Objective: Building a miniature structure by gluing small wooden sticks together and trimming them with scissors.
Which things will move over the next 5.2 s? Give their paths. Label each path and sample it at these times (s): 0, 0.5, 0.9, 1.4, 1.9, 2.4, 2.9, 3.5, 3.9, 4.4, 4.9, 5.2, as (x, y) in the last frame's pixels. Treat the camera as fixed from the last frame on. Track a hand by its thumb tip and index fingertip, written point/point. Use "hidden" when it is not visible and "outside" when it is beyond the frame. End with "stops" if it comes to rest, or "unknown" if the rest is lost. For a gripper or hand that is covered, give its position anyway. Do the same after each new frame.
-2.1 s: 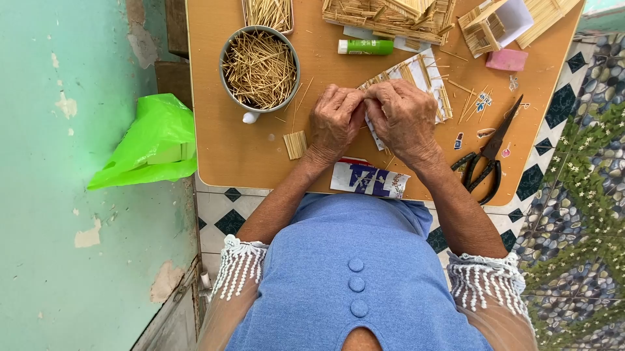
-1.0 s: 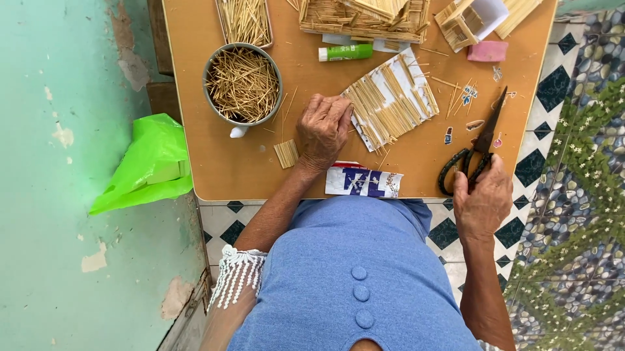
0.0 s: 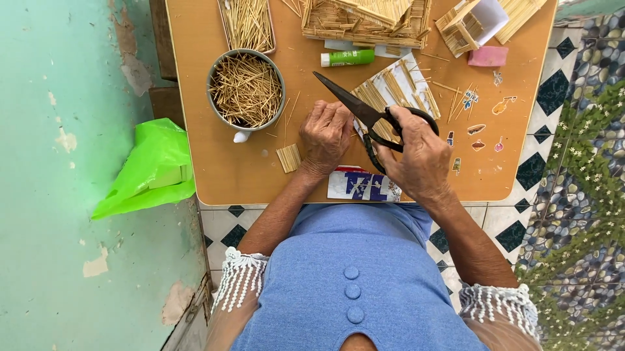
black scissors: (373, 119) (369, 118) (370, 116) (375, 115) (374, 115) (375, 116) (372, 119) (379, 120) (374, 122) (379, 119) (384, 115) (389, 118)

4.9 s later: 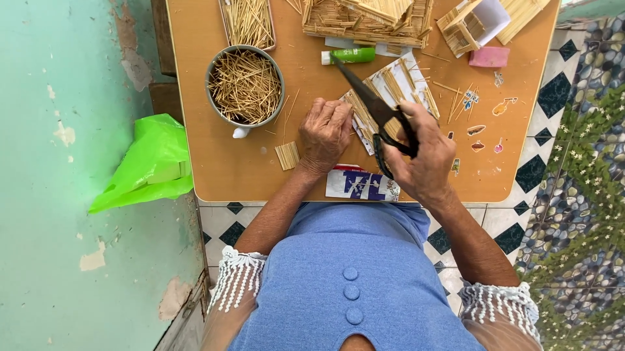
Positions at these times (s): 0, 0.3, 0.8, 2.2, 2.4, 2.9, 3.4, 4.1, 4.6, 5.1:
black scissors: (385, 115) (389, 117) (373, 119) (367, 119) (378, 117) (448, 120) (483, 156) (471, 159) (461, 158) (460, 155)
left hand: (350, 106)/(350, 108) (349, 108)/(349, 109) (348, 109)/(347, 111) (348, 109)/(346, 111) (348, 108)/(347, 109) (348, 108)/(347, 109) (342, 111)/(345, 103) (355, 105)/(355, 96) (353, 107)/(354, 98) (352, 109)/(354, 104)
right hand: (383, 136)/(404, 104) (382, 137)/(405, 105) (372, 135)/(389, 107) (368, 138)/(383, 109) (375, 140)/(398, 108) (435, 141)/(472, 118) (468, 170)/(501, 162) (458, 176)/(488, 166) (445, 179)/(475, 158) (399, 131)/(398, 127)

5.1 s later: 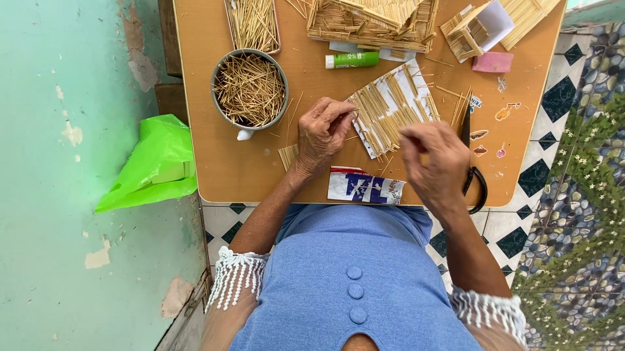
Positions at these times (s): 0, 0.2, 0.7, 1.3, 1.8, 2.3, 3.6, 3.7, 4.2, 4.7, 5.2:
black scissors: (466, 156) (466, 156) (466, 156) (466, 156) (466, 156) (466, 156) (466, 156) (466, 156) (466, 156) (460, 161) (470, 169)
right hand: (401, 135)/(400, 130) (373, 112)/(371, 107) (354, 114)/(362, 115) (354, 121)/(363, 118) (352, 111)/(359, 115) (356, 112)/(359, 115) (359, 110)/(360, 113) (357, 110)/(360, 113) (425, 129)/(435, 114) (447, 187)/(473, 175) (467, 199)/(491, 177)

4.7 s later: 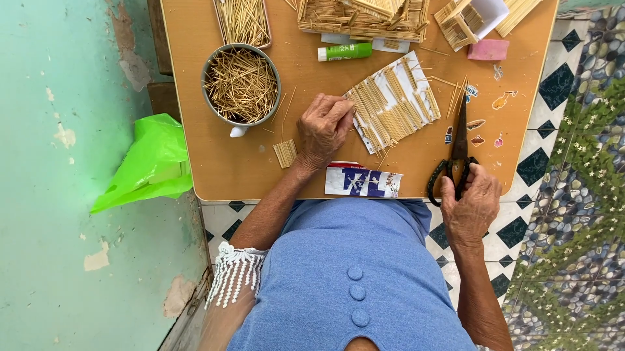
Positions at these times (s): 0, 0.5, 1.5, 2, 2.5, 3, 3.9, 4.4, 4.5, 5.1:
black scissors: (458, 152) (468, 159) (422, 136) (406, 130) (405, 125) (390, 94) (363, 83) (382, 90) (395, 97) (414, 127)
right hand: (445, 179)/(472, 166) (465, 190)/(490, 167) (424, 156)/(436, 113) (408, 150)/(415, 107) (410, 144)/(419, 104) (396, 117)/(404, 76) (372, 110)/(372, 69) (394, 104)/(395, 68) (403, 112)/(408, 75) (418, 147)/(422, 109)

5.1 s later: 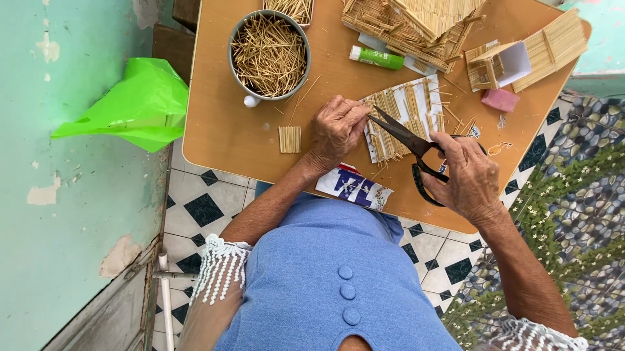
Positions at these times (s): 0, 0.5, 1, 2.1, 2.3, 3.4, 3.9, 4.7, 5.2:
black scissors: (422, 149) (405, 157) (403, 150) (404, 149) (404, 147) (395, 140) stops
left hand: (366, 111)/(369, 112) (367, 111)/(363, 115) (367, 111)/(363, 118) (367, 111)/(366, 114) (368, 111)/(366, 114) (365, 111)/(359, 121) stops
right hand: (417, 169)/(433, 135) (403, 177)/(418, 149) (401, 172)/(413, 140) (398, 167)/(417, 140) (398, 165)/(417, 137) (402, 165)/(404, 129) (400, 158)/(405, 126) stops

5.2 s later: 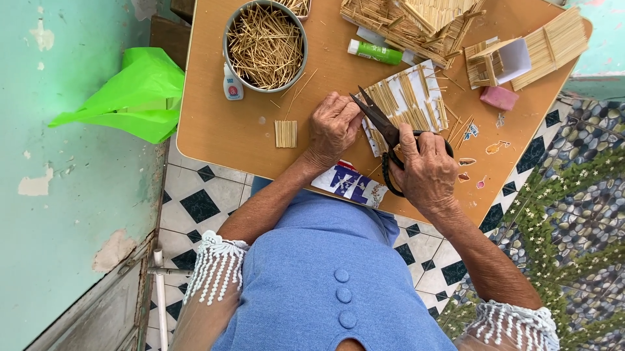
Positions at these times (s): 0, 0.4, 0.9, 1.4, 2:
black scissors: (392, 136) (390, 135) (389, 135) (390, 135) (408, 143)
right hand: (394, 154)/(404, 122) (391, 154)/(403, 126) (391, 153)/(404, 126) (389, 149)/(404, 129) (399, 156)/(416, 136)

